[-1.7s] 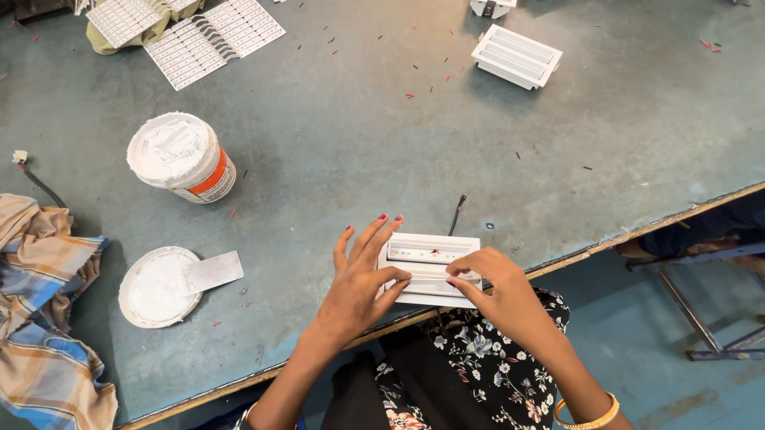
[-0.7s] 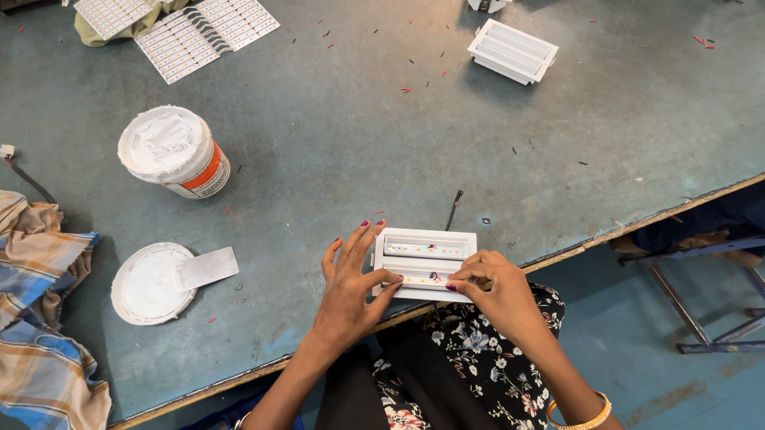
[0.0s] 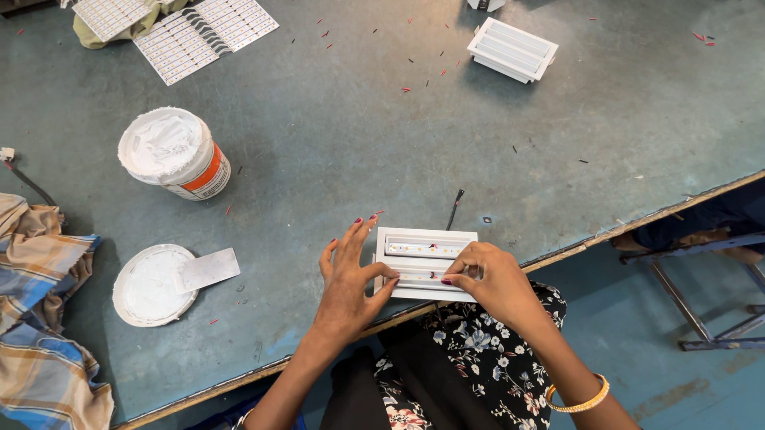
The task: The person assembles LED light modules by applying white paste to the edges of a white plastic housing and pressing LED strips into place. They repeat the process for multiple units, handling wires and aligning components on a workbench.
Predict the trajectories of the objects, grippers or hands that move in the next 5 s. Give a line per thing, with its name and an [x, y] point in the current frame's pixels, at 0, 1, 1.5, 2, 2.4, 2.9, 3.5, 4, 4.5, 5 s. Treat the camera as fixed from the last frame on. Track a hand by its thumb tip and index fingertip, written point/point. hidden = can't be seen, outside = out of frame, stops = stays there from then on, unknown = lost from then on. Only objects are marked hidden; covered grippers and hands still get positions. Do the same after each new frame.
white plastic light housing: [426, 264] [426, 264] [426, 264] [426, 264] [427, 264] [434, 253] [434, 261] [437, 278] [438, 283] [440, 262]
white LED strip: [424, 276] [429, 279] [429, 279] [428, 280] [429, 280] [436, 264] [435, 276] [440, 292] [440, 294] [442, 270]
left hand: [396, 284]/[391, 281] [423, 302]/[427, 285] [423, 297]/[427, 281] [417, 300]/[422, 283] [415, 310]/[422, 281] [411, 289]/[426, 267] [413, 301]/[426, 280] [418, 318]/[431, 294] [421, 323]/[430, 299] [425, 298]/[431, 274]
right hand: [445, 282]/[446, 277] [442, 282]/[464, 273] [444, 278]/[462, 268] [441, 281]/[461, 270] [441, 278]/[459, 269] [500, 298]/[493, 308] [448, 318]/[451, 328] [456, 321]/[454, 307] [453, 319]/[447, 318] [455, 302]/[445, 314]

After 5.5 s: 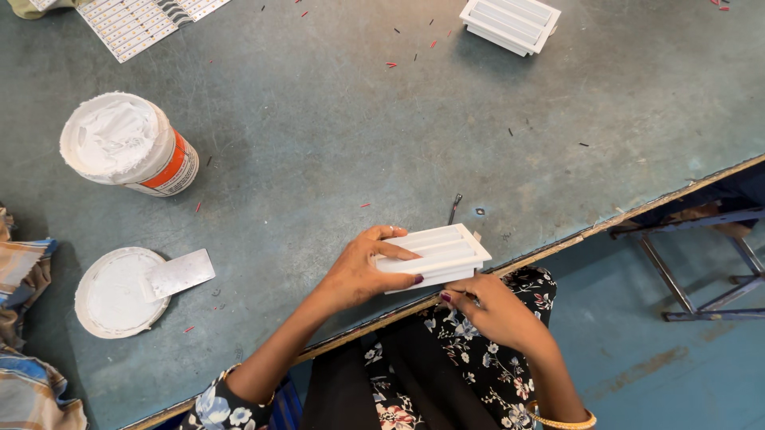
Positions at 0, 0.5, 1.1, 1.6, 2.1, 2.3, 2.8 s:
white plastic light housing: [430, 257] [430, 279] [428, 281] [424, 282] [425, 283] [424, 281] [420, 277]
white LED strip: [434, 281] [435, 294] [436, 298] [430, 301] [431, 300] [431, 301] [426, 303]
left hand: [414, 284]/[418, 261] [417, 323]/[428, 295] [426, 333]/[418, 285] [425, 329]/[402, 264] [426, 328]/[402, 269] stops
right hand: [447, 297]/[448, 303] [450, 315]/[442, 309] [506, 291]/[499, 274] [425, 304]/[409, 229] [420, 305]/[416, 236] [411, 304]/[415, 238] [413, 308]/[414, 243]

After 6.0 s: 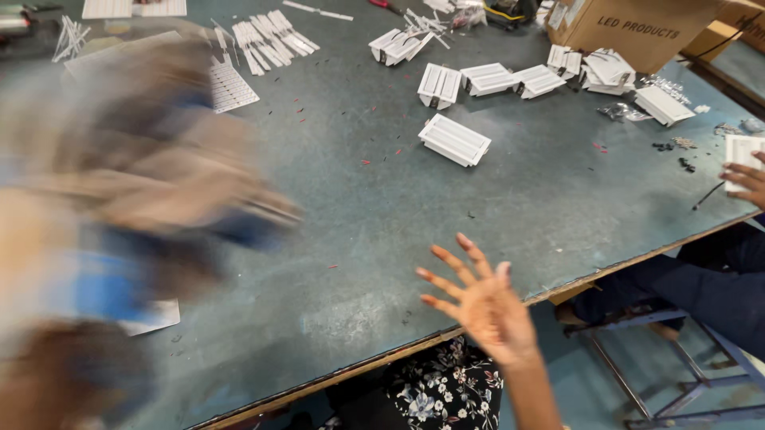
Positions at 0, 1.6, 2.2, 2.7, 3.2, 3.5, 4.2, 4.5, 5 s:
tan and blue plaid cloth: hidden [348, 221] [377, 225] [381, 239] [346, 216] [334, 205] [74, 283] outside outside
white plastic light housing: [398, 47] [398, 47] [398, 47] [380, 82] [357, 127] [387, 233] [380, 262] stops
white LED strip: hidden hidden hidden hidden [357, 107] [361, 137] [373, 226] stops
right hand: [507, 269]/[459, 246] [365, 242]/[365, 233] [379, 65]/[377, 36] unknown

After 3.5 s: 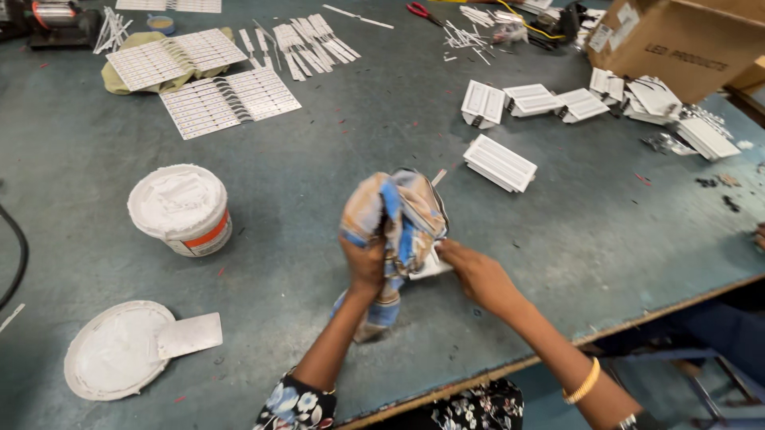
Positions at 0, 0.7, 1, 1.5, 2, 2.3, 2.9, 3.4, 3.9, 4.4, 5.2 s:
tan and blue plaid cloth: [392, 233] [131, 306] outside outside stops
white plastic light housing: [430, 258] [431, 294] [431, 294] [431, 294] [418, 300] [409, 349] [403, 352] [412, 353] [408, 352] [397, 347] [376, 342]
white LED strip: [413, 158] [426, 254] [425, 252] [425, 252] [416, 262] [362, 336] [388, 335] [473, 348] [479, 356] [468, 354] [419, 338]
right hand: [461, 270]/[442, 248] [466, 328]/[460, 311] [417, 324]/[455, 283] [454, 344]/[459, 289] [423, 345]/[442, 280] [423, 385]/[410, 317] [399, 346]/[402, 328] [464, 357]/[466, 347] [469, 362]/[468, 353] [459, 359]/[451, 353] [430, 334]/[410, 339]

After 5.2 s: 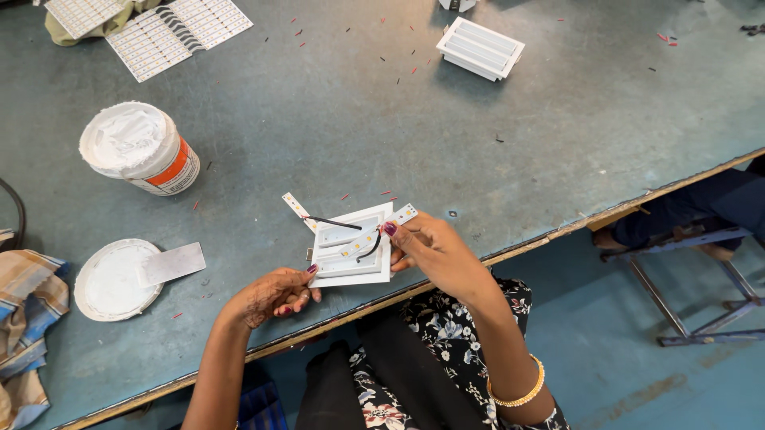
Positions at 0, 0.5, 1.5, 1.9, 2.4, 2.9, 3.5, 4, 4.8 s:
white plastic light housing: [353, 246] [377, 262] [392, 272] [400, 277] [390, 264] [393, 268] [389, 272] [391, 270] [387, 263]
white LED strip: [379, 232] [421, 256] [428, 273] [445, 269] [428, 258] [429, 246] [419, 274] [404, 254] [415, 265]
left hand: [313, 268]/[314, 299] [336, 275]/[327, 306] [363, 276]/[321, 234] [373, 292]/[349, 260] [356, 276]/[338, 243] [362, 281]/[341, 244] [358, 285]/[337, 246] [359, 280]/[340, 243] [390, 310]/[375, 211]
right hand: [392, 228]/[379, 237] [439, 253]/[427, 259] [453, 289]/[444, 279] [471, 282]/[470, 264] [447, 273]/[457, 251] [430, 267]/[424, 263] [412, 288]/[413, 277] [406, 288]/[399, 279] [408, 282]/[403, 272]

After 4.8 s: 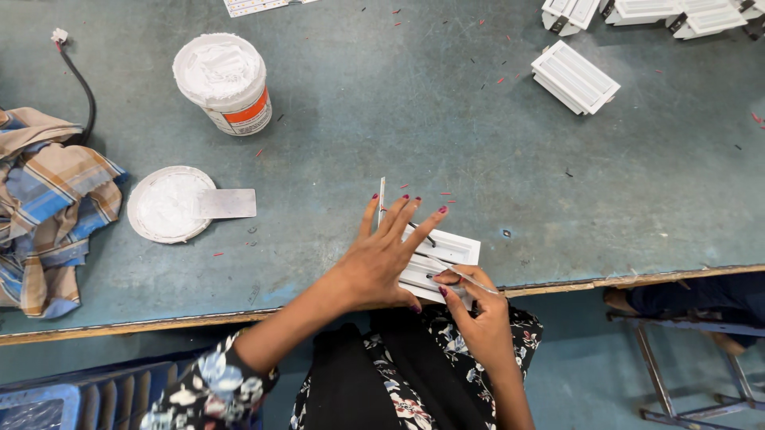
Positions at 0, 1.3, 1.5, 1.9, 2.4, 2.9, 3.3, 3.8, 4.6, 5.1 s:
white plastic light housing: [430, 265] [444, 271] [442, 270] [441, 264] [437, 263] [443, 257] [444, 241] stops
white LED strip: [464, 276] [474, 272] [474, 265] [489, 272] [478, 271] [465, 270] [468, 275] [457, 253] [460, 257] [473, 219]
left hand: [417, 311]/[438, 211] [426, 309]/[459, 225] [427, 304]/[458, 221] [460, 294]/[460, 247] [468, 268]/[467, 267] [458, 265]/[459, 259] [469, 270]/[472, 256] [448, 264]/[443, 248] [444, 275]/[441, 257] [437, 274]/[440, 225]
right hand: [445, 289]/[442, 278] [467, 272]/[460, 264] [474, 274]/[471, 260] [494, 271]/[479, 256] [487, 267]/[477, 256] [469, 301]/[475, 245] [488, 275]/[484, 251] [480, 265]/[484, 239] [482, 277]/[509, 242] [448, 285]/[456, 281]

